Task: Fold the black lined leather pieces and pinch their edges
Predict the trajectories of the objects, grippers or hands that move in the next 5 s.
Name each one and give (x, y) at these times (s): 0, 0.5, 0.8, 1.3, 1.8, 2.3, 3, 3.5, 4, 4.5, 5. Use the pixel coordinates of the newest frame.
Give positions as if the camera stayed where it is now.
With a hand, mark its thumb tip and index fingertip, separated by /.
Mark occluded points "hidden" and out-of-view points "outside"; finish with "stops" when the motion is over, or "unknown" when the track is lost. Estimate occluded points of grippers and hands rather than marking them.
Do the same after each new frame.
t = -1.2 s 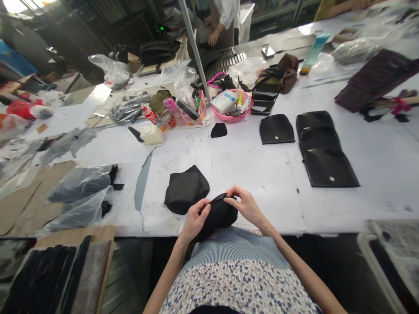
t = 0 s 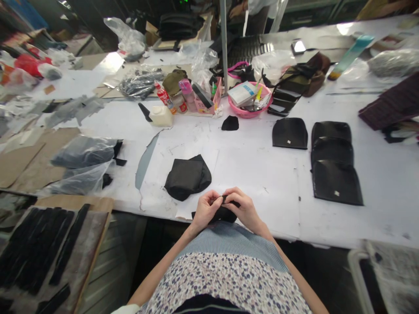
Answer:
black lined leather piece: (221, 214) (224, 214) (227, 216) (229, 217) (230, 217) (229, 215) (228, 214) (218, 207) stops
left hand: (222, 197)/(219, 203) (224, 200)/(222, 204) (227, 202)/(223, 206) (228, 204)/(225, 208) (229, 205)/(227, 208) (228, 203)/(226, 206) (229, 206)/(226, 207) (216, 196)/(211, 200) (210, 196)/(207, 201) (206, 194)/(204, 200) (201, 194)/(199, 199)
right hand: (225, 203)/(226, 206) (228, 203)/(229, 202) (228, 202)/(229, 196) (232, 204)/(229, 195) (231, 204)/(231, 198) (233, 207)/(232, 206) (232, 204)/(233, 204) (231, 203)/(234, 203) (233, 198)/(236, 201) (231, 203)/(239, 205) (236, 198)/(239, 202)

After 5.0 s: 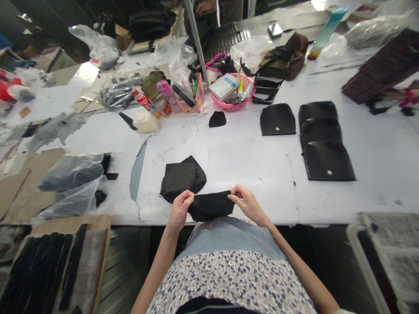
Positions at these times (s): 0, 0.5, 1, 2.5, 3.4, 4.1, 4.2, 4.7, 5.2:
black lined leather piece: (212, 206) (212, 205) (215, 207) (223, 211) (224, 210) (222, 210) stops
left hand: (194, 196)/(193, 202) (194, 198)/(192, 203) (208, 204)/(209, 205) (222, 203)/(218, 206) (223, 204)/(220, 205) (223, 205)/(222, 205) (223, 205)/(221, 205) (222, 204)/(221, 208) (218, 203)/(213, 207)
right hand: (229, 194)/(233, 198) (227, 194)/(232, 198) (220, 199)/(225, 202) (224, 202)/(220, 195) (226, 210)/(224, 204) (225, 201)/(226, 203) (225, 201)/(226, 202) (224, 201)/(226, 203) (228, 204)/(231, 205)

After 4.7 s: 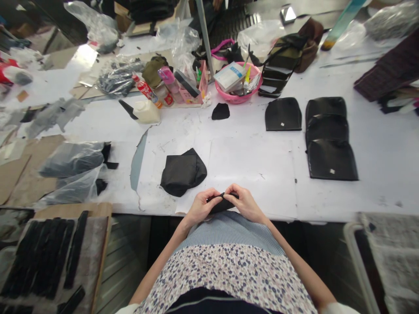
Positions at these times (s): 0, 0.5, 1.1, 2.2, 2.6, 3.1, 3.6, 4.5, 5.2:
black lined leather piece: (222, 204) (219, 203) (216, 203) (218, 191) (215, 196) (215, 199) stops
left hand: (222, 198)/(221, 202) (218, 196)/(213, 200) (211, 191)/(207, 199) (199, 182)/(196, 190) (200, 186)/(197, 193) (201, 187)/(197, 196) stops
right hand: (225, 195)/(227, 197) (228, 198)/(231, 199) (228, 192)/(231, 190) (245, 174)/(239, 185) (237, 181)/(236, 184) (234, 186)/(231, 186) (234, 186)/(232, 189) (234, 188)/(232, 189) (234, 189)/(232, 185)

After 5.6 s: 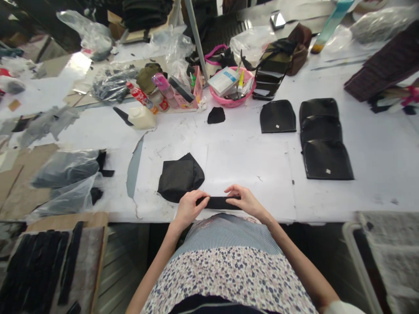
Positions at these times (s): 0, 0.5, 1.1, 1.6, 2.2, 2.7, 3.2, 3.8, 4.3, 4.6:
black lined leather piece: (219, 203) (224, 208) (219, 201) (173, 166) stops
black lined leather piece: (278, 117) (278, 117) (278, 117) (278, 117) (255, 133) (226, 188) (213, 191) (212, 193) (209, 191) (212, 196)
left hand: (208, 198)/(209, 198) (220, 202)/(221, 206) (210, 195)/(207, 203) (177, 198)/(174, 197) (218, 193)/(215, 191) (218, 191)/(217, 187) (203, 195)/(200, 187) (199, 195)/(195, 188) (197, 196)/(195, 190) (199, 199)/(197, 193)
right hand: (227, 201)/(225, 193) (224, 204)/(222, 197) (239, 178)/(239, 179) (271, 138)/(267, 136) (247, 145)/(245, 147) (230, 185)/(227, 181) (235, 183)/(237, 181) (235, 185)/(233, 186) (232, 190)/(228, 184) (226, 189)/(222, 182)

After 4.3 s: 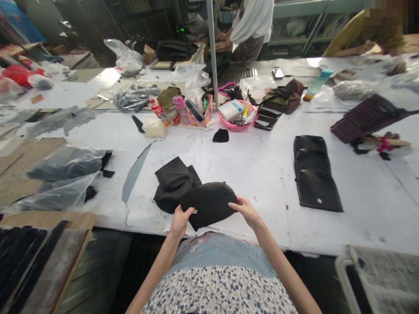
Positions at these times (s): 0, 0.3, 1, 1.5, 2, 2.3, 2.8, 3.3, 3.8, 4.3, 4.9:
black lined leather piece: (209, 203) (211, 208) (225, 207) (223, 202) (214, 211) (209, 207) (208, 212) stops
left hand: (196, 207)/(194, 200) (197, 210)/(195, 204) (199, 211)/(197, 201) (218, 211)/(222, 202) (189, 191)/(196, 193) (186, 194)/(190, 193) (184, 200)/(185, 203) (184, 201)/(184, 205) (183, 202)/(184, 205) (181, 202)/(181, 205) (180, 203)/(181, 207)
right hand: (230, 204)/(227, 199) (225, 203)/(222, 196) (243, 208)/(242, 203) (232, 200)/(232, 194) (227, 202)/(225, 195) (234, 200)/(235, 185) (231, 197)/(232, 198) (233, 196)/(237, 202) stops

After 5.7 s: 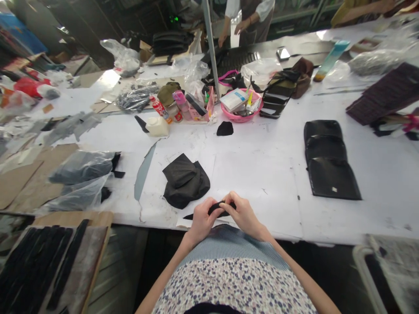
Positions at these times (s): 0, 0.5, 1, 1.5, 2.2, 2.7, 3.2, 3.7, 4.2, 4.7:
black lined leather piece: (220, 210) (219, 217) (220, 220) (224, 220) (225, 221) (226, 221) (226, 219) (215, 213) stops
left hand: (222, 209)/(220, 210) (215, 203)/(214, 216) (222, 207)/(218, 214) (223, 210)/(220, 215) (225, 212)/(222, 217) (224, 212)/(223, 216) (228, 213)/(224, 216) (207, 202)/(204, 209) (203, 203)/(199, 211) (206, 207)/(208, 207)
right hand: (222, 203)/(226, 207) (222, 214)/(226, 211) (223, 215)/(224, 217) (226, 209)/(227, 207) (229, 216)/(227, 212) (230, 213)/(232, 214) (229, 210)/(232, 212) (232, 208)/(233, 209) (233, 203)/(236, 208) (230, 204)/(233, 209)

